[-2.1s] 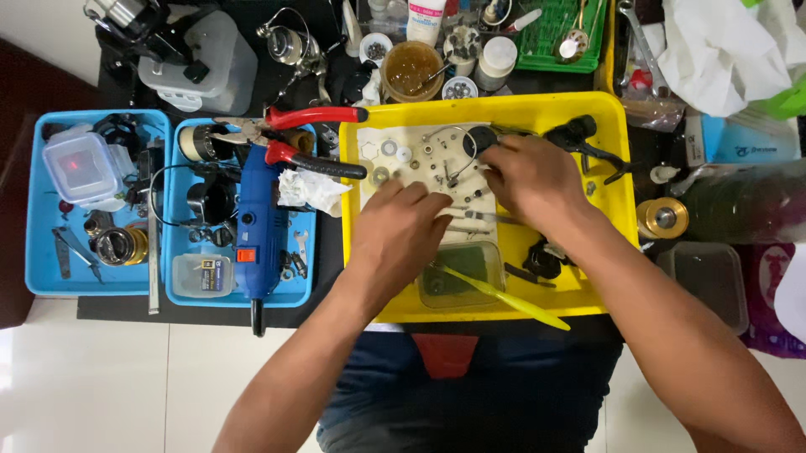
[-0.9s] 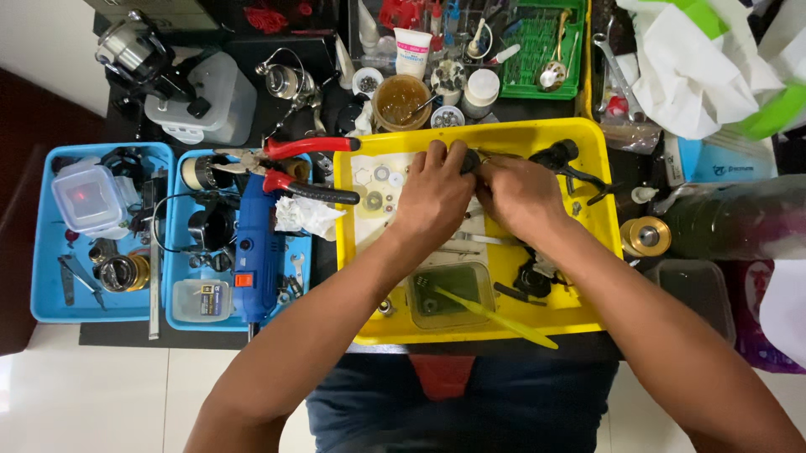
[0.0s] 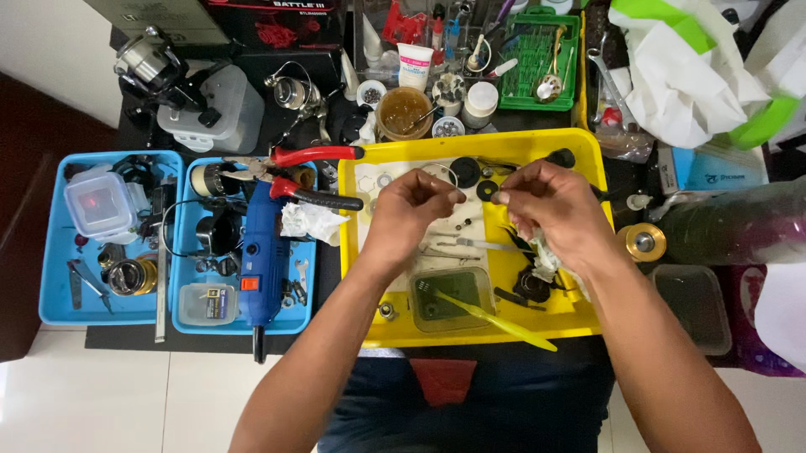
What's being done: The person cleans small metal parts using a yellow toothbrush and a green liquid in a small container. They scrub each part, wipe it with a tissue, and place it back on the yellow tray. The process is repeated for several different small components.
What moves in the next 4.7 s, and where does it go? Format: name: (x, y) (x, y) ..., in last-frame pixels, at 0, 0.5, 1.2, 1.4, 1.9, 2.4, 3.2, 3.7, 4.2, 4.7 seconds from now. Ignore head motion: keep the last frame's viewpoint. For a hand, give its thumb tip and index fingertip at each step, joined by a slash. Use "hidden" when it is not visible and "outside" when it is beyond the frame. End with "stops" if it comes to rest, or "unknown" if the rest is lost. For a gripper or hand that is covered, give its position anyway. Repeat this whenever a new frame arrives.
tiny metal roller: (496, 196) (475, 221) (481, 239) (484, 249) (481, 256) (485, 263) (484, 268) (486, 266) (489, 253) (495, 250)
left hand: (456, 197)/(449, 194) (470, 225)/(455, 199) (476, 245)/(464, 230) (480, 257)/(475, 244) (468, 277)/(459, 224) (474, 301)/(453, 247) (474, 266)/(453, 227) (475, 261)/(457, 235) (471, 270)/(454, 212) (479, 271)/(468, 239)
right hand: (502, 201)/(501, 191) (489, 235)/(486, 217) (489, 245)/(490, 215) (491, 254)/(487, 217) (494, 267)/(491, 237) (495, 271)/(495, 264) (489, 286)/(491, 276) (488, 282)/(491, 270) (501, 271)/(496, 253) (513, 259)/(502, 251)

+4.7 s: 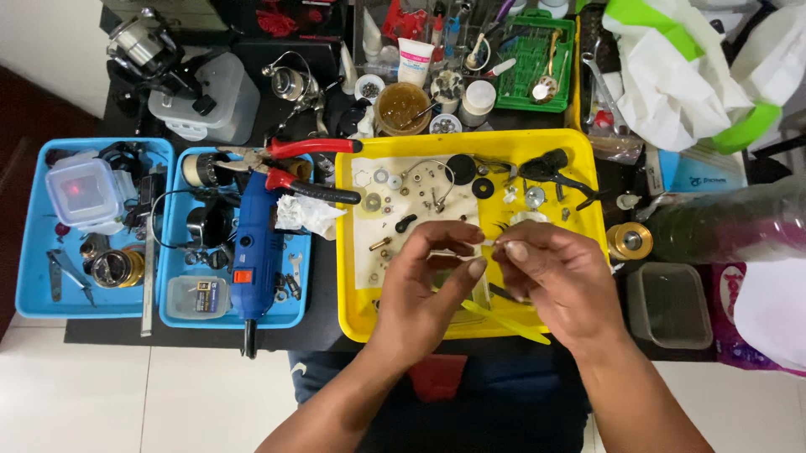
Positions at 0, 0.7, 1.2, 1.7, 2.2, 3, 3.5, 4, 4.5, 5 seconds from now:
tiny metal roller: (496, 244) (531, 233) (535, 222) (528, 219) (516, 221) (509, 198) (471, 190) hidden hidden hidden
left hand: (483, 263)/(473, 231) (450, 264)/(454, 251) (442, 269)/(449, 254) (449, 268)/(452, 247) (447, 265)/(453, 246) (387, 245)/(390, 249) (381, 262)/(387, 261) (381, 257)/(381, 271) (382, 262)/(381, 265) (377, 261)/(376, 263)
right hand: (514, 253)/(503, 245) (560, 239)/(544, 246) (554, 225)/(533, 239) (533, 228)/(516, 223) (519, 217)/(502, 220) (514, 206)/(509, 205) (467, 199)/(471, 191) (461, 196)/(467, 194) (454, 181)/(452, 169) (445, 175)/(450, 160)

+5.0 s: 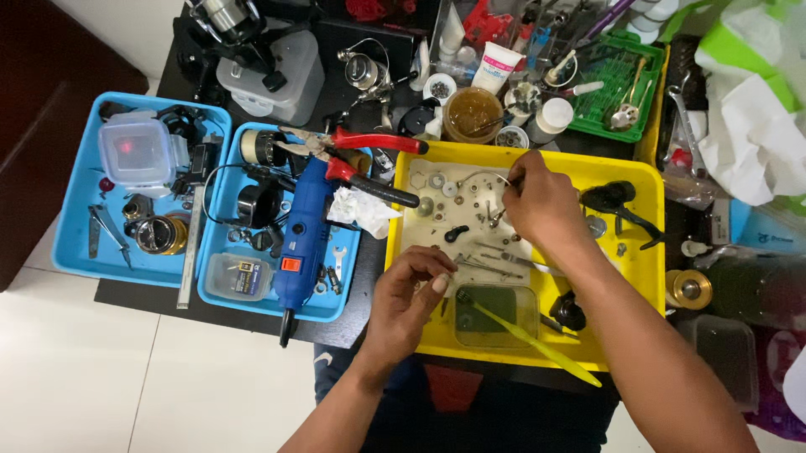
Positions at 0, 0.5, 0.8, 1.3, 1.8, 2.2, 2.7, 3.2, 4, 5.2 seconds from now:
curved metal bail wire: (491, 186) (533, 205) (551, 271) (559, 298) (552, 306) (584, 202) (500, 176) (495, 184) stops
crumpled stained white tissue: (622, 305) (622, 305) (622, 305) (622, 305) (622, 305) (622, 305) (622, 305) (625, 292) (628, 277) (716, 395)
left hand: (445, 275)/(443, 277) (448, 275)/(442, 255) (525, 287)/(519, 254) (541, 324)/(537, 298) (531, 325)/(531, 301) (443, 264)/(434, 231) (434, 272)/(432, 252) (433, 272)/(433, 253) (444, 282)/(447, 264) (736, 419)/(758, 364)
right hand: (509, 189)/(518, 176) (557, 221)/(539, 199) (555, 275)/(526, 248) (553, 286)/(532, 262) (541, 293)/(522, 267) (599, 208)/(595, 183) (523, 182)/(524, 167) (520, 184)/(526, 174) (621, 290)/(626, 271) (670, 391)/(721, 329)

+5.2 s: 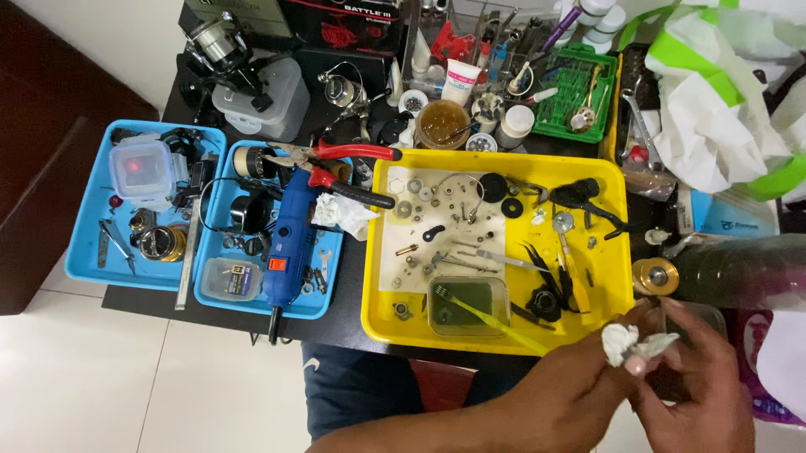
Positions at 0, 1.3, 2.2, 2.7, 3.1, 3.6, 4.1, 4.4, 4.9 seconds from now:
crumpled stained white tissue: (633, 345) (624, 356) (657, 350) (592, 299) (584, 297) (581, 299) (591, 316) (584, 309) (582, 311)
left hand: (643, 360)/(673, 318) (613, 344)/(620, 330) (611, 348)/(641, 328) (528, 332)/(575, 300) (546, 300)/(586, 276) (579, 335)/(590, 283) (583, 324)/(598, 313) (588, 306)/(585, 295) (583, 303)/(604, 294)
right hand: (630, 367)/(672, 306) (672, 344)/(679, 337) (644, 358)/(676, 338) (616, 319)/(614, 292) (600, 310)/(601, 303) (584, 316)/(589, 311) (598, 320)/(596, 284) (590, 334)/(614, 297) (594, 327)/(606, 300)

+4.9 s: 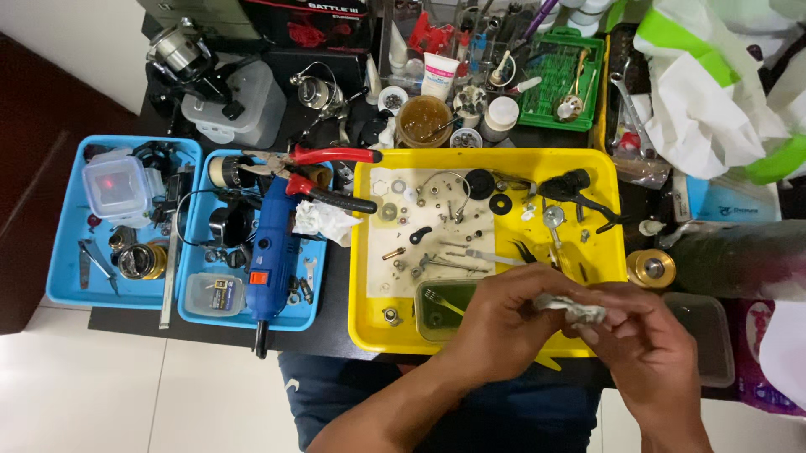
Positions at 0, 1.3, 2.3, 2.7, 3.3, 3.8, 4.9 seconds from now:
crumpled stained white tissue: (573, 310) (531, 214) stops
round metal ball bearing: hidden hidden hidden (443, 310) (448, 317) (453, 327) (441, 334)
left hand: (569, 307)/(589, 299) (369, 286)/(378, 272) (408, 292)/(409, 260) (422, 316)/(417, 290) (441, 318)/(437, 312) (438, 319)/(446, 314) (425, 326)/(430, 320)
right hand: (584, 327)/(596, 299) (446, 298)/(438, 281) (437, 315)/(448, 314) (446, 317)/(451, 306) (458, 326)/(461, 321) (462, 333)/(465, 328) (449, 340)/(451, 335)

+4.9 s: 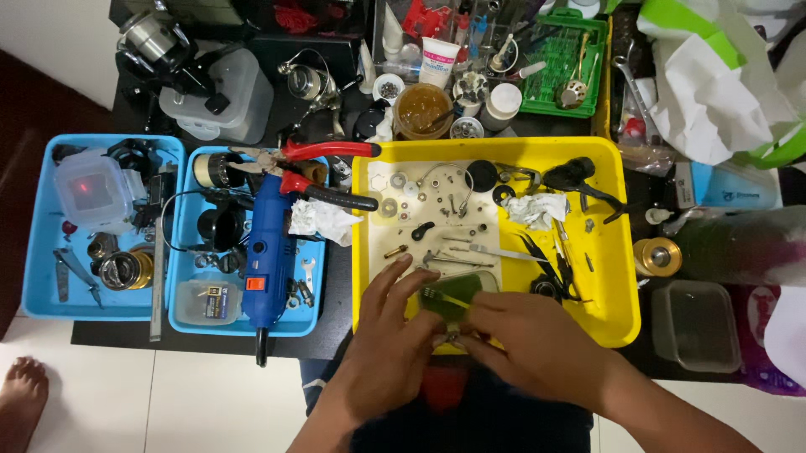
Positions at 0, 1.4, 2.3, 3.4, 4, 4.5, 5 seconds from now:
round metal ball bearing: (452, 337) (499, 222) hidden hidden (495, 220) stops
tiny metal bushing: hidden hidden hidden (456, 195) (461, 281) (463, 289) hidden
left hand: (435, 329)/(440, 324) (461, 353)/(460, 277) (457, 342)/(451, 274) (431, 315)/(428, 283) (456, 288)/(456, 275) (426, 280)/(433, 277) (407, 290)/(420, 297)
right hand: (460, 343)/(461, 338) (516, 218)/(514, 223) (484, 189)/(474, 193) (455, 201)/(456, 203) (467, 280)/(464, 280) (472, 292)/(470, 287) (519, 298)/(510, 283)

